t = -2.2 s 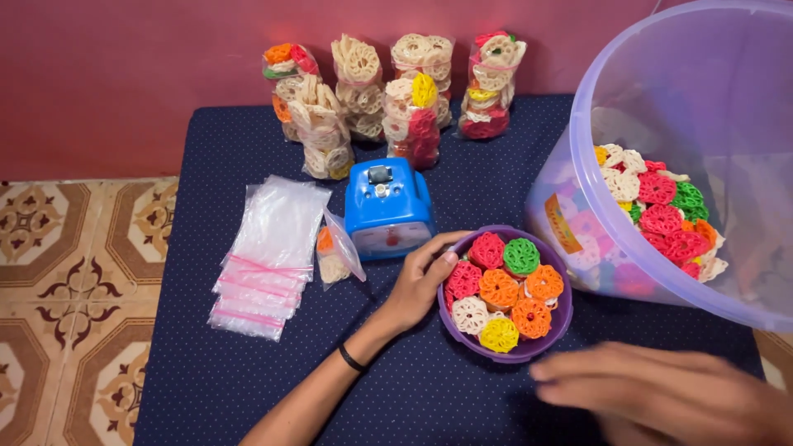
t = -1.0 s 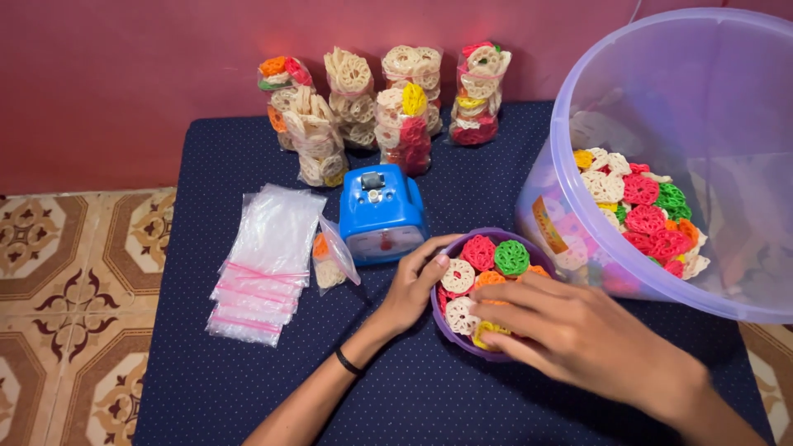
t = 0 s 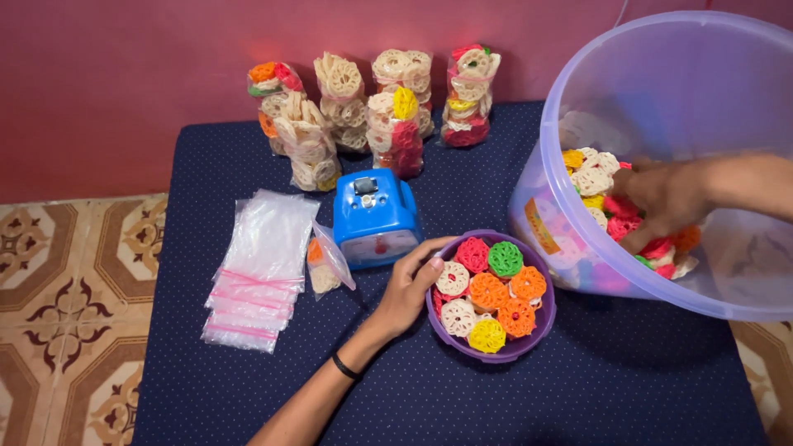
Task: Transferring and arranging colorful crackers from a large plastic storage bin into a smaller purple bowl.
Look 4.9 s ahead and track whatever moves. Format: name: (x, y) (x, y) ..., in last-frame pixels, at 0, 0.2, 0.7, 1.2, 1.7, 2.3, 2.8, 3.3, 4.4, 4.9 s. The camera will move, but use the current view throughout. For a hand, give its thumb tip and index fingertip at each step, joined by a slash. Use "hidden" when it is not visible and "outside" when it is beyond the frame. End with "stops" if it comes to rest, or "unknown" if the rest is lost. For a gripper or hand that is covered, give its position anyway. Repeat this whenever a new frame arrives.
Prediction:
handful of mixed-color crackers: hidden (616, 222) (598, 223) (594, 220) (595, 213) (619, 184) (764, 211) (773, 208) (770, 202) (757, 205)
right hand: (625, 254)/(632, 216) (615, 260)/(619, 221) (609, 244)/(594, 231) (596, 247)/(574, 231) (598, 242)/(590, 248) (607, 211)/(623, 212) (747, 207)/(736, 193) (751, 203)/(758, 193) (732, 205)/(769, 208) (737, 209)/(705, 206)

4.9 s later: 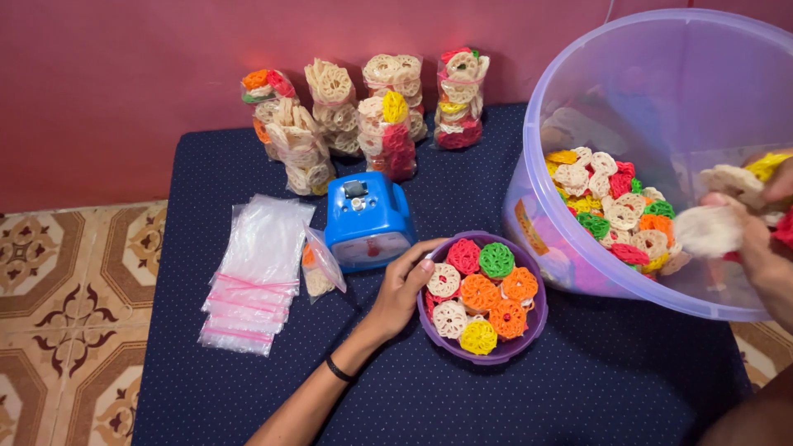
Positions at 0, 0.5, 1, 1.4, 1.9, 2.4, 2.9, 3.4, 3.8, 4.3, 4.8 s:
handful of mixed-color crackers: (751, 204) (759, 210) (760, 220) (755, 221) (768, 209) (758, 212) (760, 226) (767, 234) (778, 241) (772, 231) (787, 247)
right hand: (730, 209)/(699, 206) (719, 203)/(753, 187) (715, 211)/(721, 215) (709, 218)/(701, 188) (737, 191)/(754, 171) (698, 204)/(737, 169) (709, 210)/(708, 181) (736, 184)/(714, 185) (723, 187)/(711, 186) outside/(743, 171) outside/(785, 184)

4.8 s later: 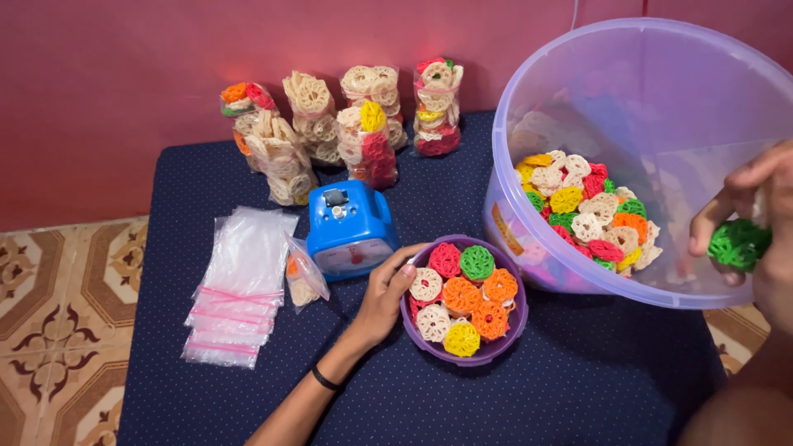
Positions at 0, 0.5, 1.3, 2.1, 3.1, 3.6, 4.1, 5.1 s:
handful of mixed-color crackers: (743, 238) (739, 218) (718, 215) (701, 229) (734, 242) hidden hidden hidden
right hand: (788, 168)/(739, 179) (676, 252)/(726, 185) (719, 195)/(747, 173) (721, 201)/(655, 205) (633, 259)/(683, 275) (758, 225)/(726, 247) (671, 431)/(677, 396) (469, 331)/(431, 310)

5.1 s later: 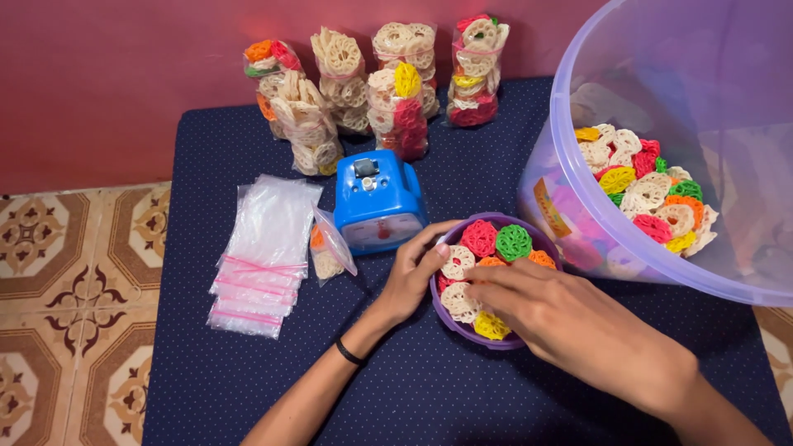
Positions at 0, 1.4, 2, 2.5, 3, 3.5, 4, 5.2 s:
right hand: (504, 318)/(464, 294) outside/(774, 175) (742, 178)/(729, 155) (739, 180)/(721, 159) (737, 183)/(718, 167) (742, 179)/(734, 160) (745, 175)/(745, 131) (650, 238)/(634, 203)

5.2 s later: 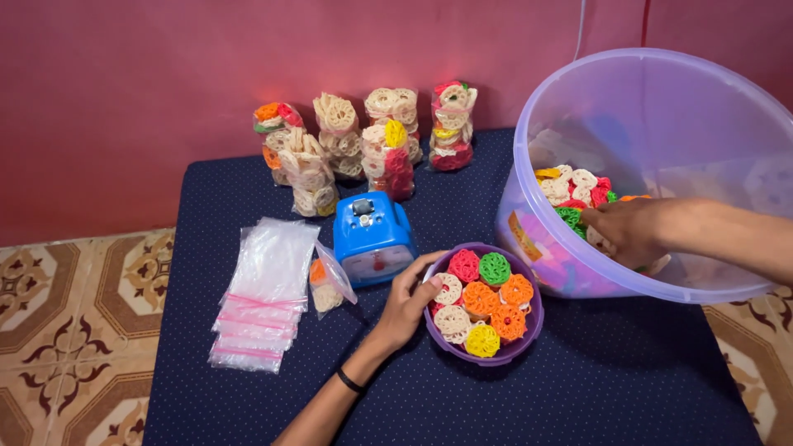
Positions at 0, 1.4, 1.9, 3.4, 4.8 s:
handful of red and cream crackers: hidden hidden (600, 231) (669, 243) (710, 234)
right hand: (613, 265)/(596, 235) (583, 259)/(579, 255) (575, 261)/(555, 269) (664, 286)/(659, 268) (640, 256)/(653, 222)

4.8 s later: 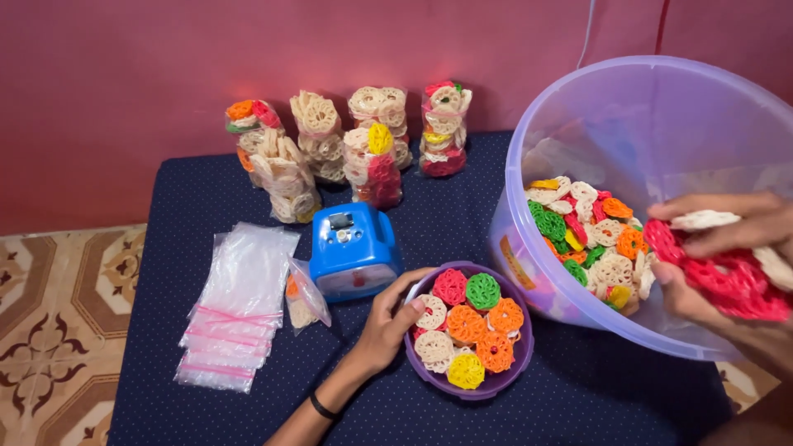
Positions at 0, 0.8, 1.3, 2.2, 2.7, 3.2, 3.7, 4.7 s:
handful of red and cream crackers: (721, 263) (726, 269) (709, 271) (741, 262) (757, 279) (756, 283) (749, 270) (773, 268)
right hand: (644, 281)/(659, 244) (665, 271)/(700, 250) (638, 282)/(648, 241) (658, 254)/(700, 225) (675, 258)/(730, 237) (660, 254)/(674, 213) (638, 267)/(701, 232) (763, 267)/(726, 237)

